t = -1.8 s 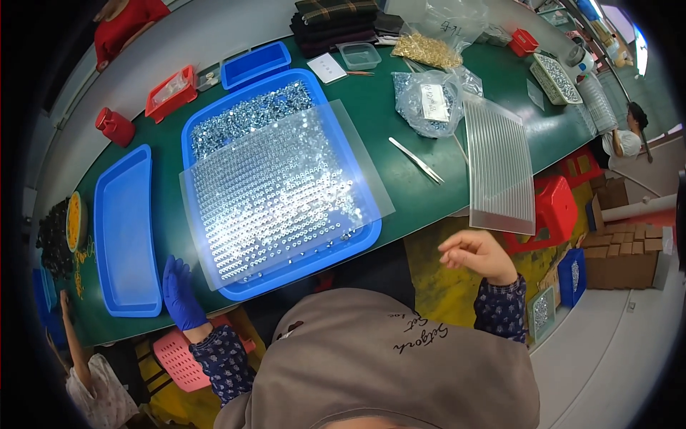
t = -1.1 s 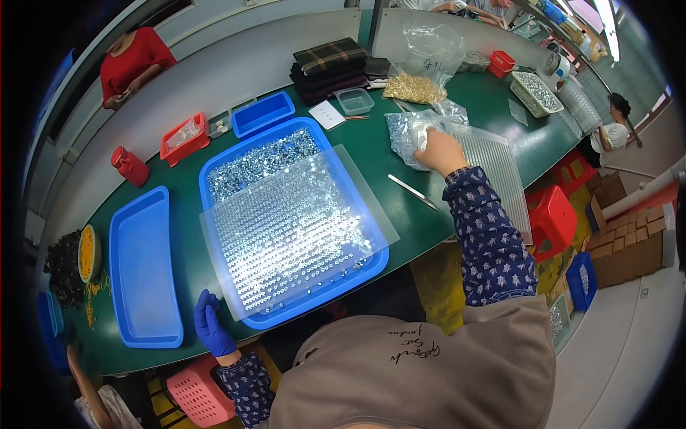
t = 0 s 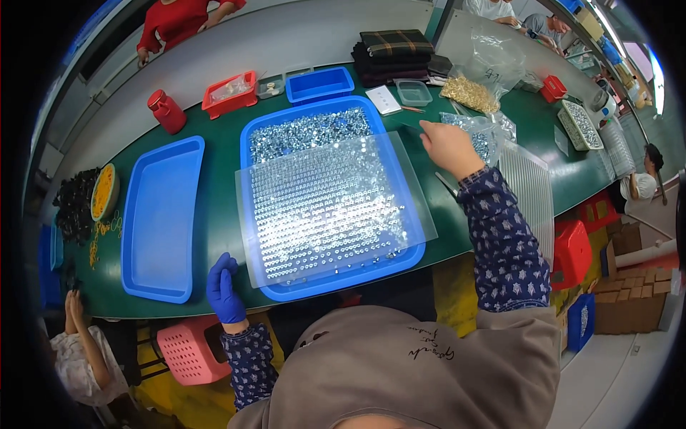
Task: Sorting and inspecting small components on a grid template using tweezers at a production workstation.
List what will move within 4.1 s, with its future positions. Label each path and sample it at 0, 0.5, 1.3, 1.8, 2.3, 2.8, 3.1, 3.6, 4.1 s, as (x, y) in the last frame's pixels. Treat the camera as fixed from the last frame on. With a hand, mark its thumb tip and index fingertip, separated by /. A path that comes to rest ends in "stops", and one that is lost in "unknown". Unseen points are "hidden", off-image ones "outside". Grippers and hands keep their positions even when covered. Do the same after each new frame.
metal tweezers: (446, 184) (452, 182) (467, 184) (445, 208) (443, 210) (446, 213) stops
white paper label: (448, 131) (405, 128) stops
large empty blue tray: (162, 220) (162, 220) (162, 220) (162, 220) (162, 220) (162, 220) (162, 220) (166, 220) (178, 222)
left hand: (225, 271)/(224, 257) (226, 264)/(224, 248) (225, 276)/(224, 260) (242, 265)/(237, 244) (242, 266)/(234, 247) (241, 268)/(232, 248) (196, 275)/(183, 258) (195, 282)/(187, 273) (207, 283)/(198, 266)
right hand: (426, 133)/(425, 121) (458, 191)/(461, 186) (479, 178)/(471, 175) (452, 200)/(443, 195) (450, 203)/(443, 200) (452, 208)/(445, 203) stops

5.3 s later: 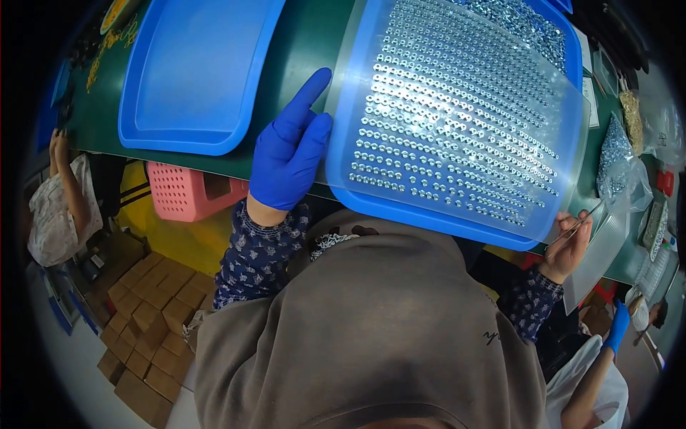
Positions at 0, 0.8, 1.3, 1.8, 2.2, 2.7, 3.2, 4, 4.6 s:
left hand: (328, 122)/(321, 76) (327, 127)/(320, 79) (325, 128)/(317, 81) (323, 126)/(314, 79) (319, 125)/(309, 78) (313, 121)/(303, 77) (311, 118)/(302, 77) (305, 122)/(299, 77) (309, 125)/(302, 77)

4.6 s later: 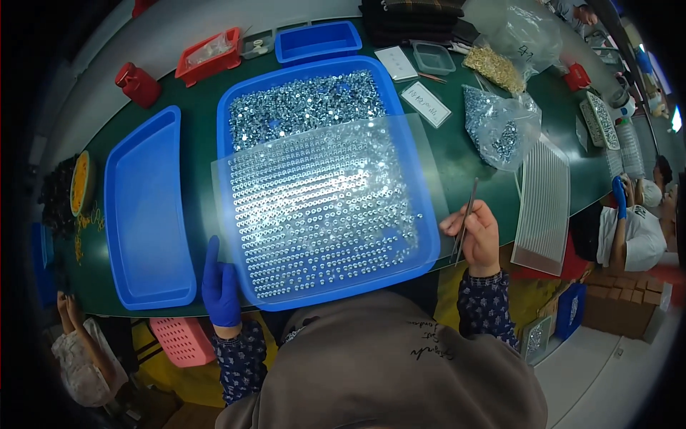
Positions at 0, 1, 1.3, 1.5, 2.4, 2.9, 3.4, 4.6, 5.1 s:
metal tweezers: (465, 221) (439, 59) (428, 48) (438, 87) (490, 226) (469, 251) (428, 268) (401, 268) (499, 152)
small clear plastic container: (433, 58) (431, 57) (436, 53) (436, 78) (449, 140) stops
left hand: (229, 268)/(212, 240) (231, 266)/(215, 241) (234, 267)/(220, 240) (232, 268)/(218, 241) (208, 237)/(195, 207) (209, 172)/(202, 154) (212, 170)/(210, 156) stops
right hand: (471, 216)/(464, 209) (431, 68)/(435, 63) (436, 58)/(439, 57) (446, 99)/(452, 95) (499, 216)/(483, 220) (474, 260)/(469, 245) (422, 283)/(427, 260) (385, 262)/(394, 254) (489, 147)/(494, 143)

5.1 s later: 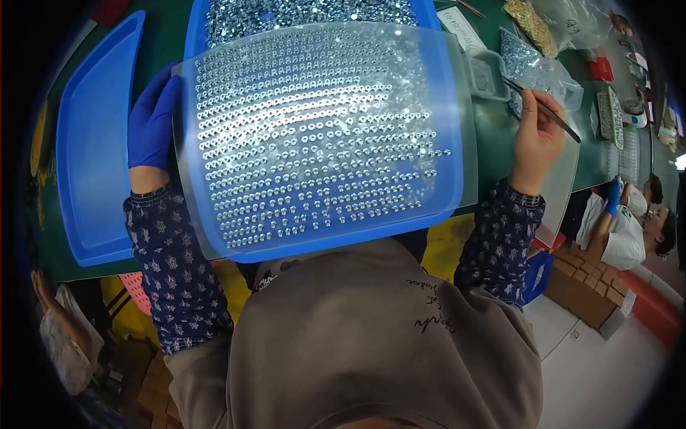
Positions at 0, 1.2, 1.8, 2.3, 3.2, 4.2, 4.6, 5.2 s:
metal tweezers: (541, 108) (483, 219) (490, 213) (502, 207) (478, 226) (432, 259) (412, 275) (385, 241)
right hand: (532, 99)/(537, 96) (475, 227)/(481, 209) (482, 217)/(487, 205) (494, 212)/(500, 200) (470, 229)/(478, 216) (411, 271)/(422, 247) (391, 290)/(398, 269) (355, 232)/(366, 223)

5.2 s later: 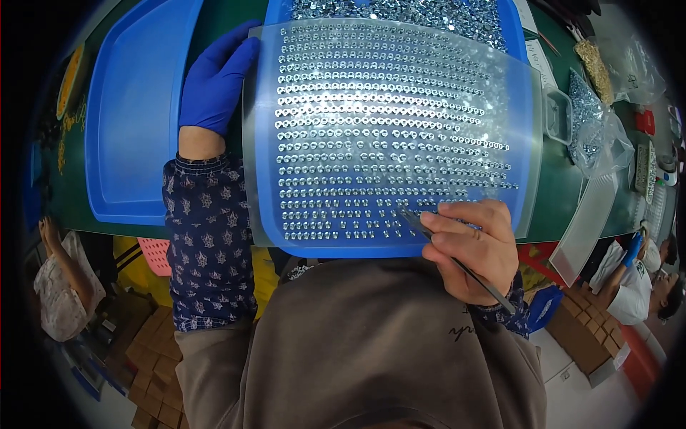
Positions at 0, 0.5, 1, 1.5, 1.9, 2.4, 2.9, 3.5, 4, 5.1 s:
metal tweezers: (458, 262) (469, 263) (594, 163) (502, 298) (478, 286) (472, 291) (473, 291) (486, 300) (483, 303) (477, 302)
right hand: (429, 247)/(445, 242) (441, 248)/(458, 242) (584, 149)/(589, 145) (481, 307)/(497, 288) (450, 295)/(463, 283) (450, 303)/(459, 287) (445, 305)/(458, 289) (461, 309)/(468, 295) (457, 307)/(463, 301) (444, 295)/(458, 296)

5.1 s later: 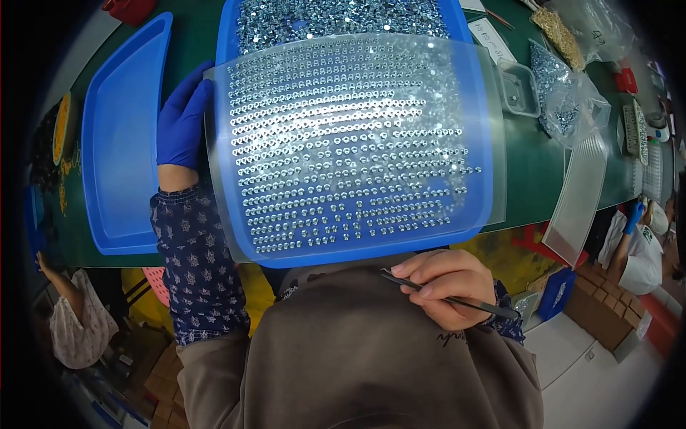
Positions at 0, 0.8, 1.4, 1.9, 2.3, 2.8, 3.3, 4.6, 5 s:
metal tweezers: (450, 296) (411, 300) (376, 274) (358, 270) (363, 269) (577, 140) (575, 154) (562, 160) (562, 161)
translucent grid template with studs: (352, 143) (351, 139) (342, 131) (337, 130) (341, 131) (352, 142) (352, 138) (332, 136) (333, 135)
left hand: (206, 80)/(209, 64) (215, 78)/(214, 62) (211, 74)/(217, 59) (215, 73)/(221, 60) (220, 68)/(225, 57) (206, 77)/(212, 62) (210, 74)/(214, 60) (215, 74)/(221, 60) (215, 74)/(222, 61)
right hand: (416, 292)/(425, 291) (380, 297)/(385, 295) (354, 263)/(349, 264) (341, 253)/(333, 252) (345, 252)/(338, 251) (565, 129)/(570, 121) (571, 150)/(573, 140) (564, 165)/(559, 150) (564, 165)/(558, 150)

